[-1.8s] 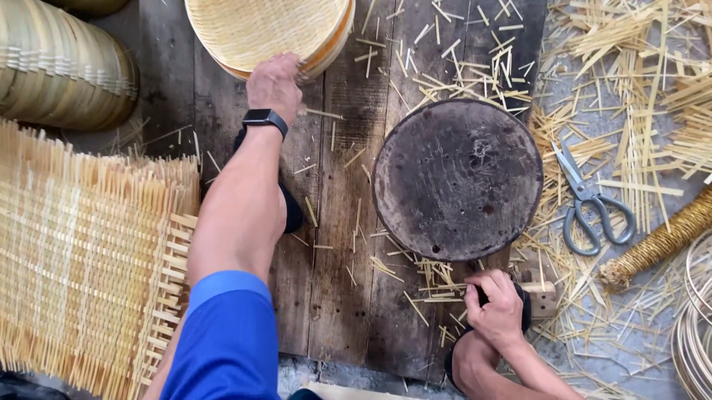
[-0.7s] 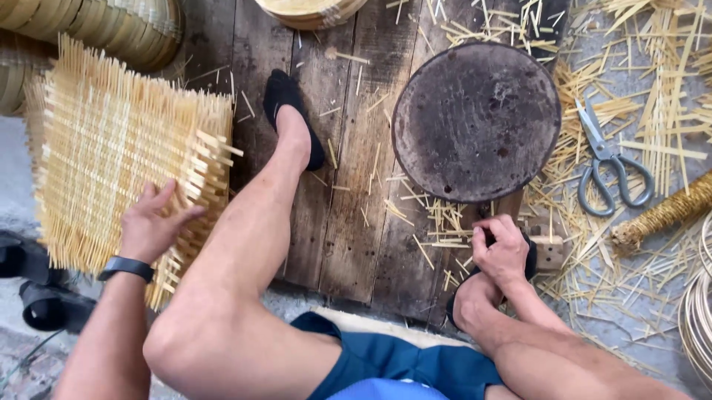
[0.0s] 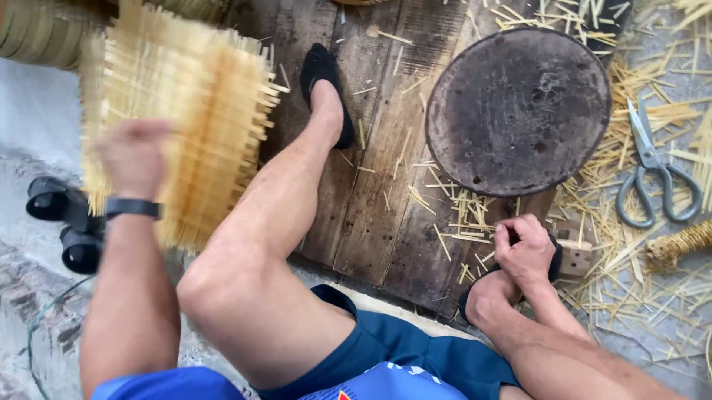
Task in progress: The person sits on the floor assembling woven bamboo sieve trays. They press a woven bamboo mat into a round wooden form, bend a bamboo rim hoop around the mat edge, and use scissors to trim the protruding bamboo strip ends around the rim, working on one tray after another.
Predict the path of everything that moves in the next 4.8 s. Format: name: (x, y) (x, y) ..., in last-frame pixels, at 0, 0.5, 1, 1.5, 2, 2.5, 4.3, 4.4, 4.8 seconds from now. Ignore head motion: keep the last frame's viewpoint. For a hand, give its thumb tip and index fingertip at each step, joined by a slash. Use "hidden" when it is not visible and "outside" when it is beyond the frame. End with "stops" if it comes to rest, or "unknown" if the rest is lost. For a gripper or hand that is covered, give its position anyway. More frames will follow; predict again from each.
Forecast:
square woven bamboo mat: (178, 122) (495, 110) (530, 137) (505, 150) (494, 144) (485, 144) (507, 162) stops
bamboo rim hoop: hidden hidden hidden hidden hidden outside outside outside (618, 124)
left hand: (154, 133)/(159, 129) (452, 206)/(464, 208) (421, 133)/(407, 123) (406, 155)/(405, 147) (404, 149)/(395, 136) (403, 149)/(364, 120) (457, 140)/(429, 99) (515, 147)/(494, 109) (459, 105)/(487, 101)
right hand: (500, 226)/(501, 227) (637, 198)/(594, 185) (594, 184)/(592, 174) (569, 201)/(571, 197) (679, 228)/(703, 226) outside outside outside outside

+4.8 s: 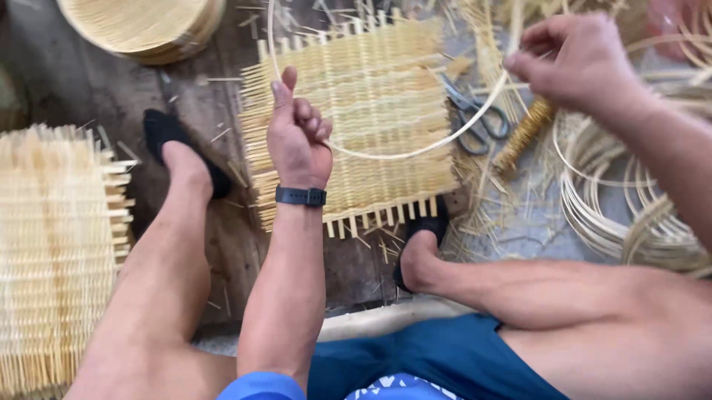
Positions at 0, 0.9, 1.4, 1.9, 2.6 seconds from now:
bamboo rim hoop: (392, 56) (361, 128) (357, 114) (361, 104) (350, 132)
left hand: (271, 88)/(297, 78) (246, 88)/(270, 103) (254, 96)/(277, 118) (251, 108)/(278, 115) (274, 146)/(266, 139)
right hand: (514, 52)/(525, 43) (438, 41)/(428, 50) (448, 58)/(430, 71) (449, 50)/(437, 62) (418, 111)/(421, 98)

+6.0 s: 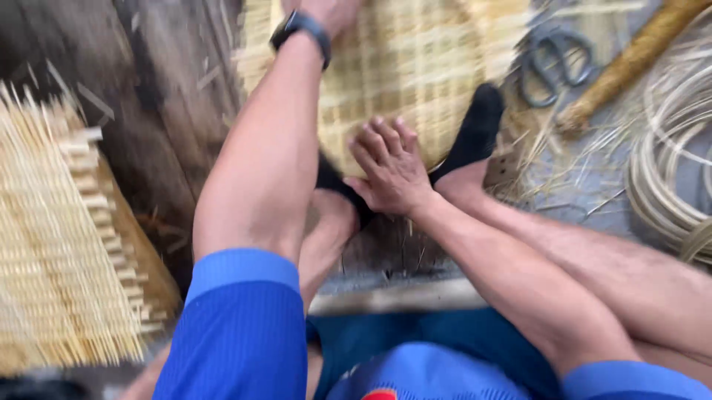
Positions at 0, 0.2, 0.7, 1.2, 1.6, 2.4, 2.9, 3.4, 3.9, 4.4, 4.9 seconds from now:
square woven bamboo mat: (389, 72) (377, 90) (387, 117) (381, 125) (387, 111) (387, 100) (388, 104) (386, 117) (369, 94) (379, 103) (375, 95)
bamboo rim hoop: (395, 78) (382, 96) (389, 119) (382, 126) (391, 113) (390, 95) (391, 97) (388, 117) (369, 96) (379, 102) (375, 95)
right hand: (352, 178)/(359, 142) (402, 52)/(396, 35) (411, 14)/(417, 24) (443, 36)/(452, 31) (478, 25)/(472, 45) (308, 18)/(364, 28) (291, 35)/(329, 48) (362, 30)/(363, 13) (564, 109)/(569, 91) outside/(430, 8) (477, 58)/(464, 85)

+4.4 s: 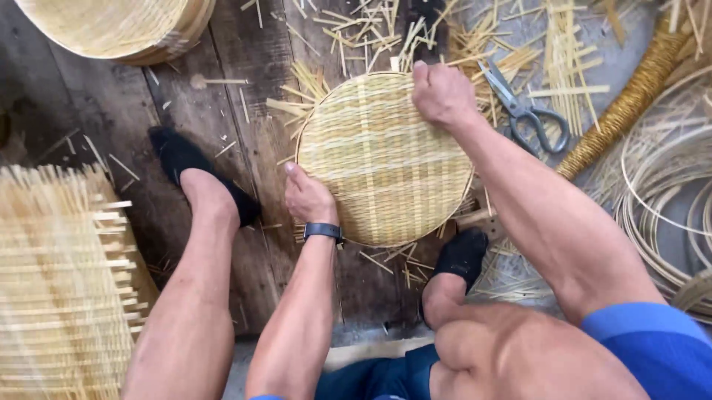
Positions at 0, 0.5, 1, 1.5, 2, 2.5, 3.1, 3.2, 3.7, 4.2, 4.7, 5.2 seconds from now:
square woven bamboo mat: (384, 159) (381, 153) (389, 156) (381, 159) (399, 153) (407, 154) (398, 170) (395, 169) (387, 157) (389, 154) (395, 164) (392, 167)
bamboo rim hoop: (384, 159) (381, 153) (389, 156) (381, 159) (401, 150) (410, 152) (398, 170) (395, 169) (387, 157) (389, 154) (395, 164) (392, 167)
round dark wooden form: hidden hidden (390, 153) (381, 154) (401, 148) (412, 150) (398, 170) (395, 169) (387, 157) (389, 154) (395, 164) (392, 167)
grey metal scissors: (520, 111) (520, 111) (520, 111) (520, 111) (520, 111) (520, 111) (498, 133) (493, 142) (477, 156) (468, 118) (481, 126) (462, 121)
left hand: (286, 157)/(303, 164) (287, 142)/(305, 145) (285, 159)/(301, 155) (386, 173)/(337, 152) (390, 186)/(337, 151) (400, 191)/(351, 154) (428, 165)/(350, 150) (431, 169)/(351, 147) (425, 170)/(356, 122) (423, 173)/(357, 122) (418, 192)/(376, 120) (411, 205)/(385, 124)
right hand: (417, 52)/(425, 83) (467, 123)/(457, 144) (496, 135)/(483, 137) (395, 163)/(380, 119) (415, 172)/(433, 114) (425, 178)/(447, 123) (509, 169)/(526, 145) (506, 177)/(515, 159) (484, 182)/(496, 166) (480, 137)/(499, 121) (500, 130)/(506, 129) (480, 135)/(489, 127)

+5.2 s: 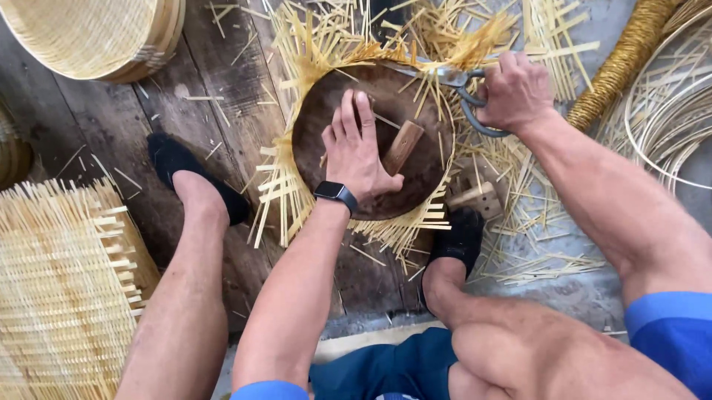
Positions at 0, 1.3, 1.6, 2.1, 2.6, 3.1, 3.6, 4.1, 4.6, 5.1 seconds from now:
square woven bamboo mat: (373, 141) (369, 148) (371, 149) (375, 147) (374, 153) (368, 154) (358, 150) stops
bamboo rim hoop: (373, 141) (369, 148) (371, 149) (375, 147) (374, 153) (368, 154) (358, 150) stops
round dark wooden form: (373, 141) (371, 148) (371, 149) (375, 147) (374, 153) (368, 154) (358, 150) stops
grey metal scissors: (461, 80) (446, 79) (463, 74) (447, 82) (451, 81) (456, 86) (457, 84) (456, 89) (450, 85) (448, 82)
left hand: (400, 180)/(357, 95) (421, 152)/(329, 116) (420, 164)/(338, 109) (421, 181)/(356, 109) (411, 192)/(369, 109) (414, 160)/(351, 111) (403, 187)/(369, 113) (388, 187)/(376, 121) (378, 185)/(388, 132) (377, 187)/(397, 147)
right hand: (485, 94)/(496, 84) (486, 79)/(495, 67) (478, 82)/(509, 65) (470, 89)/(495, 68) (480, 89)/(488, 80) (464, 71)/(484, 72) (476, 100)/(479, 87) (470, 107)/(480, 90) (467, 95)/(484, 80) (458, 91)/(481, 79)

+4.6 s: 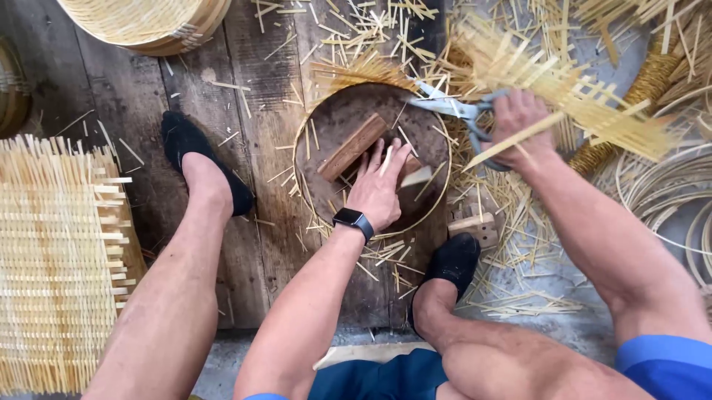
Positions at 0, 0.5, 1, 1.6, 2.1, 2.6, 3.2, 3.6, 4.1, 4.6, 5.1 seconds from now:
square woven bamboo mat: (373, 159) (375, 158) (374, 158) (374, 161) (370, 162) (375, 158) (376, 159) (377, 160) (376, 157) (379, 139) (380, 141)
bamboo rim hoop: (373, 159) (375, 158) (374, 158) (374, 161) (370, 162) (375, 158) (376, 159) (377, 160) (376, 157) (379, 139) (380, 141)
round dark wooden form: (373, 159) (375, 158) (374, 158) (374, 161) (370, 162) (377, 161) (381, 163) (377, 160) (376, 157) (379, 139) (380, 141)
grey metal scissors: (467, 111) (466, 108) (460, 106) (453, 112) (447, 107) (543, 97) stops
left hand: (388, 195)/(408, 145) (387, 196)/(413, 161) (378, 200)/(409, 176) (412, 141)/(339, 134) (414, 162)/(349, 129) (401, 92)/(398, 70) (428, 94)/(419, 84) (318, 119)/(311, 113) (308, 178)/(300, 177) (354, 203)/(346, 208) (365, 208)/(358, 213)
right hand: (482, 123)/(500, 112) (475, 118)/(497, 110) (469, 114)/(493, 102) (468, 121)/(490, 108) (471, 111)/(483, 107) (503, 153)/(520, 129) (447, 147)/(454, 149) (550, 86)/(545, 89) (444, 186)/(450, 184) (453, 169)/(456, 166) (451, 170)/(459, 164)

